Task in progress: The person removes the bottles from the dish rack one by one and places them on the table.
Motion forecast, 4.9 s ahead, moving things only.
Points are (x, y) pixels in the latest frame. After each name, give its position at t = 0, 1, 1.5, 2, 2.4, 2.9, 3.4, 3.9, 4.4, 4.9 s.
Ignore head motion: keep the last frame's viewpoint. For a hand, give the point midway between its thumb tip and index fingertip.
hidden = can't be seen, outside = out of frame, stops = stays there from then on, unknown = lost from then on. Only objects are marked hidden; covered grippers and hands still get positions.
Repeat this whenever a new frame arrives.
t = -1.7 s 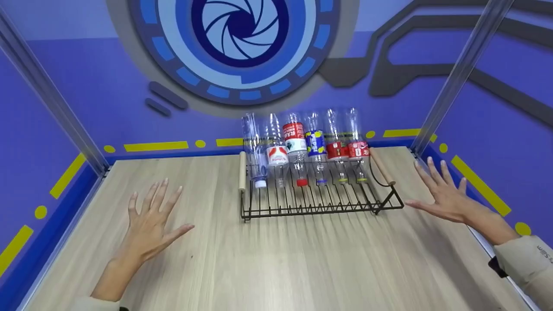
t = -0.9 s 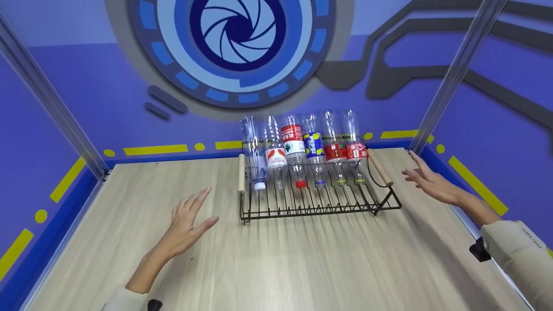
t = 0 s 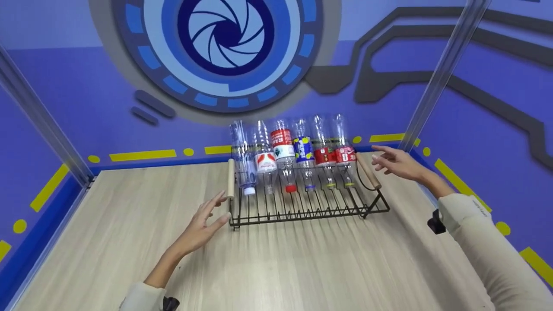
clear bottle with light red label: (344, 151) (344, 151) (344, 151) (343, 150) (343, 150) (343, 147) (343, 151) (334, 168) (314, 186) (303, 201)
right hand: (375, 156) (357, 151) (349, 153) (347, 154) (347, 156) (349, 150) (350, 155) (342, 169) (325, 186) (315, 200)

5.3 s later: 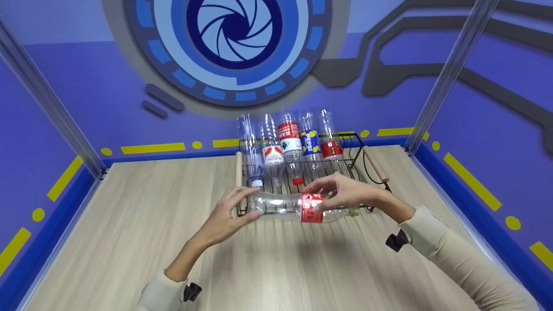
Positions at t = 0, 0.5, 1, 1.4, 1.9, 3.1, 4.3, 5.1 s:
clear bottle with light red label: (302, 207) (298, 215) (296, 214) (285, 208) (242, 171) (213, 163) stops
left hand: (264, 203) (277, 219) (277, 219) (266, 212) (229, 185) (220, 177) (233, 188) (248, 195)
right hand: (312, 206) (308, 213) (306, 213) (318, 198) (341, 178) (346, 176) (357, 166) (350, 153)

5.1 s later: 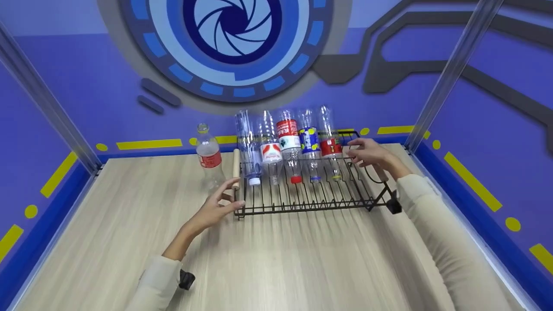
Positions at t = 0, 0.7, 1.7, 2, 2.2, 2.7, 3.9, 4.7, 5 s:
clear bottle with dark red label: (330, 143) (329, 143) (337, 140) (333, 139) (326, 141) (303, 166) (284, 214) (274, 205) (252, 187)
left hand: (246, 193) (245, 193) (246, 195) (246, 195) (246, 194) (246, 194) (264, 216) (255, 210) (233, 194)
right hand: (350, 152) (337, 158) (342, 153) (341, 152) (335, 154) (322, 175) (308, 213) (315, 201) (341, 180)

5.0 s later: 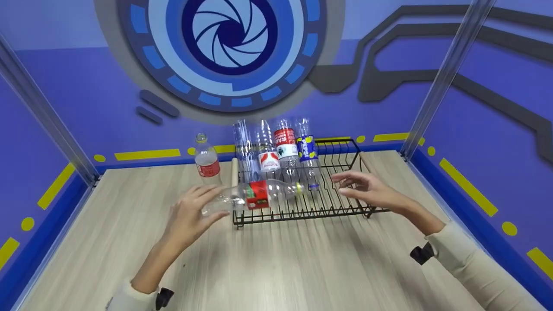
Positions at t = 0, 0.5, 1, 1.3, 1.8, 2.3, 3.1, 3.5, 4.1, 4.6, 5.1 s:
clear bottle with dark red label: (251, 196) (202, 178) (175, 169) (169, 173) (170, 170) (176, 174) (184, 172) stops
left hand: (232, 203) (192, 194) (176, 189) (174, 191) (181, 187) (187, 190) (186, 189) unknown
right hand: (339, 187) (374, 170) (378, 172) (377, 178) (378, 180) (378, 180) (379, 180) (379, 180) (379, 179) (379, 180) (376, 165)

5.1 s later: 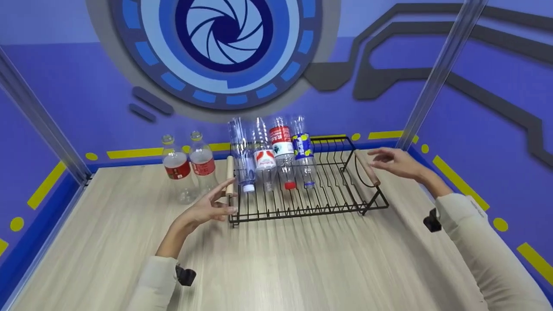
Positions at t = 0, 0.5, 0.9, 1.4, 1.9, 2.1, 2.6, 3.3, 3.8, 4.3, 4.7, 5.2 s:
Pepsi bottle with blue and yellow label: (303, 151) (303, 151) (303, 151) (303, 150) (316, 144) (322, 138) (337, 140) (317, 159) (305, 184) (302, 206) (296, 218) (293, 224)
left hand: (238, 197) (238, 197) (238, 197) (238, 197) (238, 197) (238, 197) (237, 196) (237, 197) (235, 197) (231, 195) (249, 202) (270, 225)
right hand: (371, 163) (340, 148) (321, 159) (311, 163) (321, 158) (329, 151) (348, 154) (333, 173) (324, 194) (321, 212) (317, 221) (314, 227)

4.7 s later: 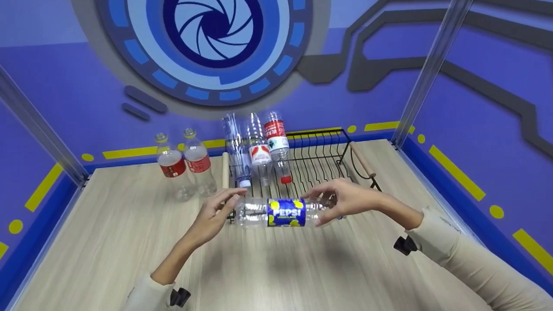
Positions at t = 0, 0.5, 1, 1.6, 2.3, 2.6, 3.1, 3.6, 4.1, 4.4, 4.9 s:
Pepsi bottle with blue and yellow label: (290, 212) (287, 218) (285, 221) (284, 218) (242, 185) (222, 182) (178, 182) (136, 182) (125, 182) (139, 177) (151, 179)
left hand: (244, 197) (265, 220) (270, 230) (266, 227) (231, 202) (212, 202) (178, 205) (151, 201) (142, 194) (152, 191) (161, 193)
right hand: (311, 215) (309, 220) (307, 221) (309, 213) (351, 174) (365, 170) (375, 165) (369, 169) stops

